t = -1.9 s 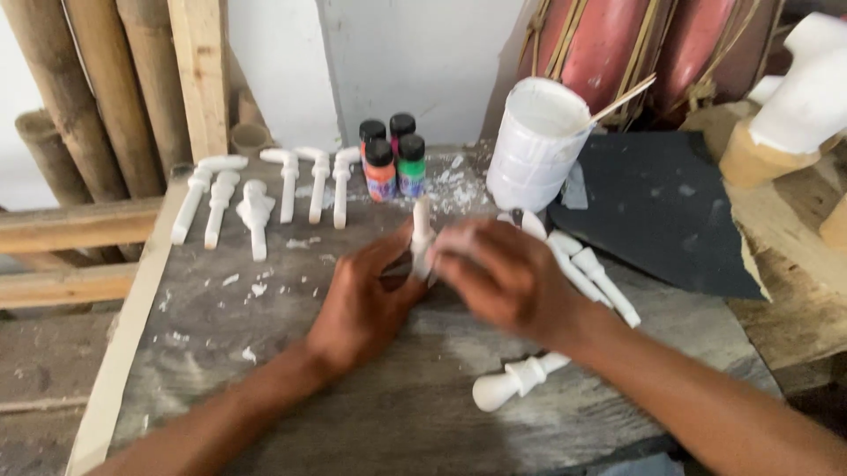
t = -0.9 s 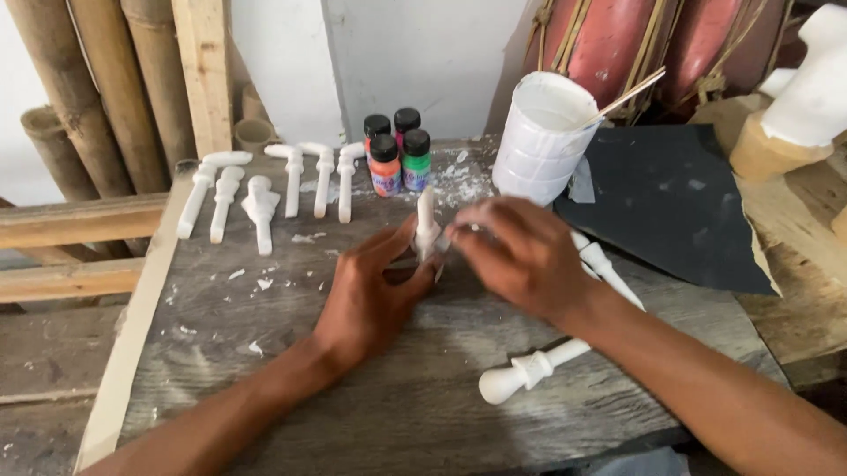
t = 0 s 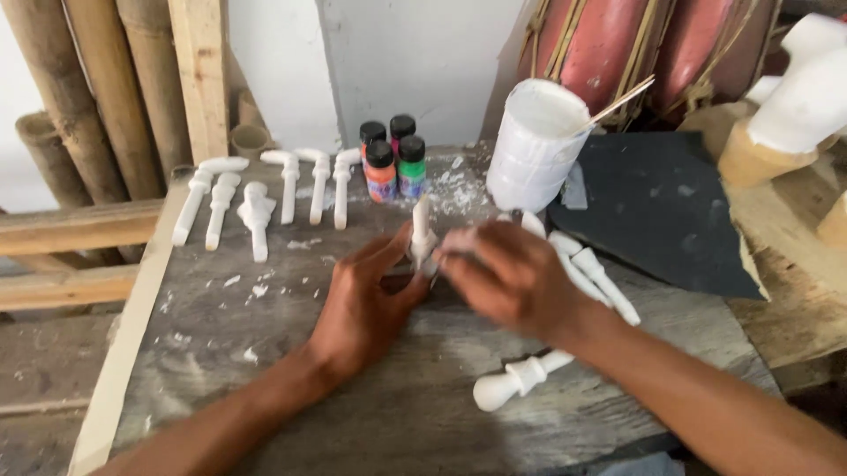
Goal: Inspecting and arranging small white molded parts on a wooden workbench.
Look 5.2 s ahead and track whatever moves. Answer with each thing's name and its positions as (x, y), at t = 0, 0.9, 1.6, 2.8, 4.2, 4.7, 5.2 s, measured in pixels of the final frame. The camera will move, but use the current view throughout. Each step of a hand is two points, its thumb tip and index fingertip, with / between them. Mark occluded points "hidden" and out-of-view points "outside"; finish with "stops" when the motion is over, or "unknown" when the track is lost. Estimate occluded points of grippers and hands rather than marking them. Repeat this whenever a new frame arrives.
small gray piece of sandpaper: (447, 246) (450, 244) (430, 270) (448, 243) (449, 234) (448, 243) (439, 262)
left hand: (432, 270)/(420, 224) (437, 268)/(432, 251) (427, 269)/(431, 248) (442, 278)/(432, 271) (439, 273)/(435, 256) (433, 277)/(434, 262) (433, 275)/(437, 279)
right hand: (440, 255)/(446, 264) (453, 243)/(452, 251) (430, 273)/(431, 281) (446, 241)/(450, 248) (461, 221)/(456, 229) (445, 250)/(443, 261) (442, 262)/(437, 269)

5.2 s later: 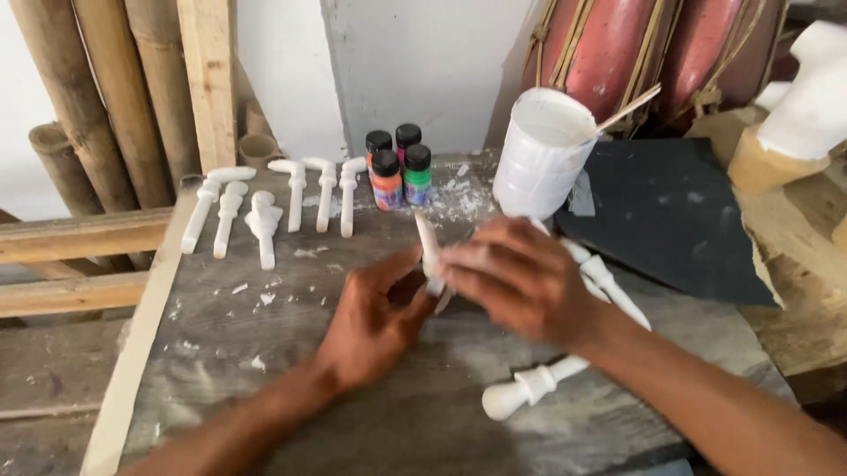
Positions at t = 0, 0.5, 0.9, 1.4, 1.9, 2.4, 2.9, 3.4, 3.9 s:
small gray piece of sandpaper: (446, 271) (448, 275) (455, 249) (442, 273) (440, 274) (459, 238) (444, 263) (456, 253) (458, 248)
left hand: (440, 284)/(444, 288) (440, 282)/(442, 297) (444, 279)/(446, 280) (439, 280)/(434, 289) (436, 279)/(431, 304) (432, 280)/(436, 238) (439, 284)/(436, 261) (441, 287)/(440, 267) (438, 288)/(439, 270)
right hand: (449, 271)/(444, 278) (449, 280)/(446, 284) (454, 255)/(451, 258) (446, 275)/(443, 276) (439, 285)/(439, 287) (473, 234)/(458, 239) (448, 262)/(444, 270) (457, 247)/(460, 252) (459, 245)/(464, 249)

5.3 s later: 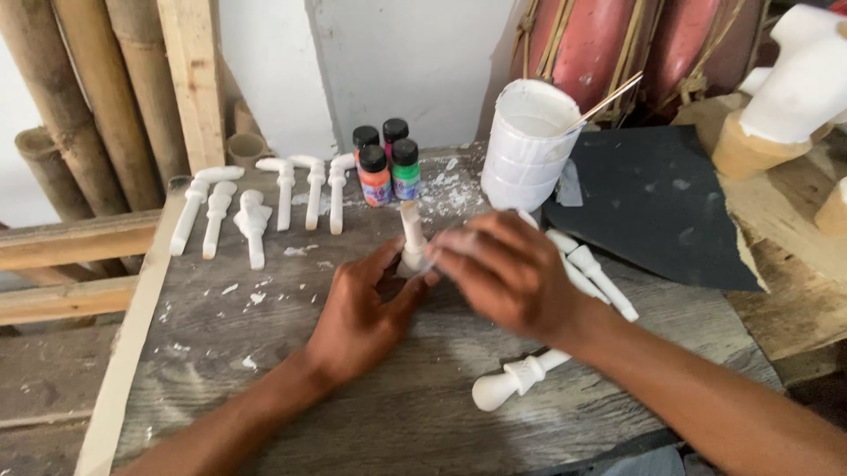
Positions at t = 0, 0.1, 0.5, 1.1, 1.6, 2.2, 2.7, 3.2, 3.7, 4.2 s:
small gray piece of sandpaper: (434, 251) (434, 250) (446, 242) (427, 260) (444, 242) (438, 248) (444, 244) (441, 245) (443, 245) (464, 214)
left hand: (427, 278)/(424, 262) (426, 277)/(425, 263) (436, 276)/(428, 263) (424, 279)/(423, 268) (433, 277)/(425, 266) (424, 277)/(425, 254) (434, 270)/(421, 234) (427, 267)/(419, 236) (423, 270)/(418, 239) (425, 267)/(430, 229)
right hand: (434, 254)/(436, 259) (437, 253)/(439, 259) (444, 241)/(442, 245) (433, 262)/(426, 267) (441, 244)/(439, 247) (447, 245)/(438, 249) (444, 240)/(444, 247) (441, 238)/(444, 244) (442, 248)/(445, 255) (458, 219)/(454, 225)

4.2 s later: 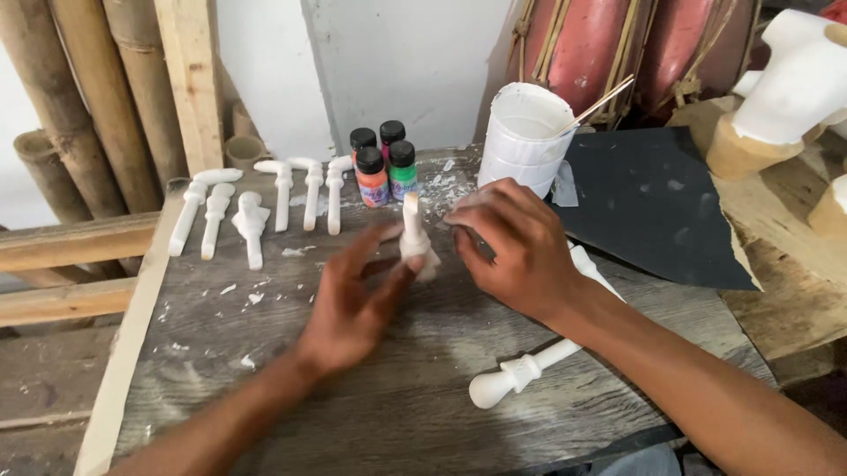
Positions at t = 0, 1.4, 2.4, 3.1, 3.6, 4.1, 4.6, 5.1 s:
white molded figurine limb with rounded end and stem: (414, 243) (416, 266) (389, 211) (400, 233) (385, 241) (416, 256) (417, 272) (418, 267)
small gray piece of sandpaper: (459, 214) (470, 256) (478, 235) (456, 277) (456, 276) (463, 245) (439, 255) hidden
left hand: (421, 267)/(426, 230) (419, 257)/(425, 290) (378, 220)/(361, 194) (384, 236)/(382, 190) (367, 230)/(384, 198) (409, 256)/(430, 244) (420, 269)/(437, 254) (419, 268)/(438, 251)
right hand: (453, 220)/(449, 225) (435, 253)/(431, 244) (451, 230)/(450, 249) (426, 284)/(437, 309) (428, 287)/(445, 301) (448, 253)/(425, 226) (441, 249)/(417, 242) (454, 239)/(421, 233)

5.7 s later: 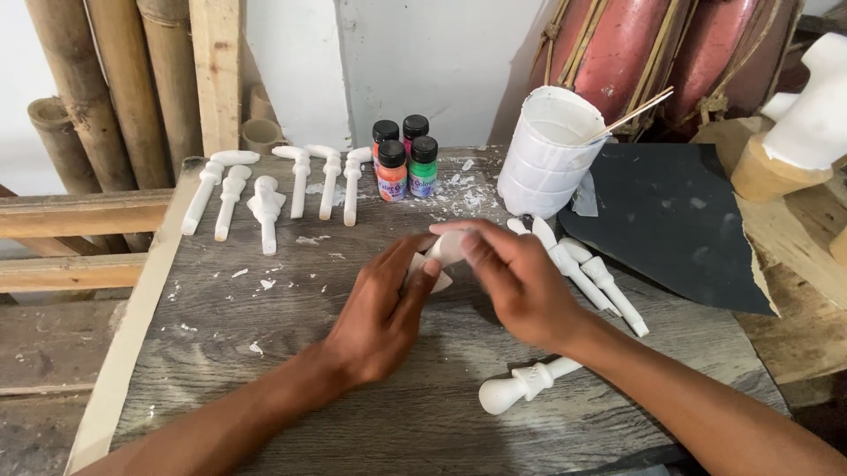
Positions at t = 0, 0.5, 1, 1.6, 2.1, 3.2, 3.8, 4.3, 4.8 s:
small gray piece of sandpaper: hidden hidden (480, 237) (474, 244) (478, 237) (493, 237) (478, 242) (470, 247) (463, 263)
left hand: (433, 264)/(454, 248) (432, 261)/(449, 243) (432, 264)/(453, 241) (434, 267)/(453, 243) (430, 265)/(450, 244) (445, 277)/(443, 224) (434, 257)/(447, 228) (445, 260)/(456, 229) (458, 283)/(457, 232)
right hand: (472, 244)/(435, 235) (476, 244)/(442, 235) (473, 247)/(446, 248) (470, 251)/(451, 253) (471, 246)/(450, 251) (463, 228)/(453, 231) (463, 247)/(443, 219) (465, 251)/(454, 217) (459, 253)/(442, 224)

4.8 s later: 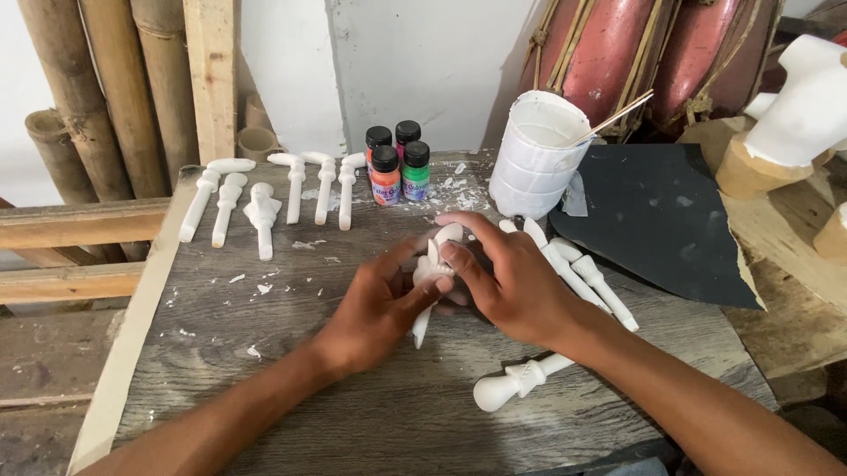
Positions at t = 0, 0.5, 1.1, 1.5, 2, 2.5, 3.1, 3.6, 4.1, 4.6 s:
small gray piece of sandpaper: (455, 263) (452, 264) (453, 264) (455, 258) (457, 262) (474, 226) (470, 220) (470, 242) (473, 241) (480, 224)
left hand: (450, 283)/(449, 234) (446, 278)/(443, 233) (443, 274)/(446, 231) (442, 273)/(442, 223) (448, 276)/(452, 229) (457, 295)/(464, 246) (448, 283)/(451, 233) (437, 276)/(440, 224) (436, 275)/(437, 223) (445, 282)/(446, 243)
right hand: (451, 254)/(434, 226) (448, 252)/(435, 228) (453, 254)/(435, 225) (463, 242)/(438, 224) (450, 260)/(432, 226) (481, 218)/(458, 235) (479, 222)/(446, 224) (468, 242)/(432, 212) (466, 241)/(437, 216) (487, 217)/(448, 215)

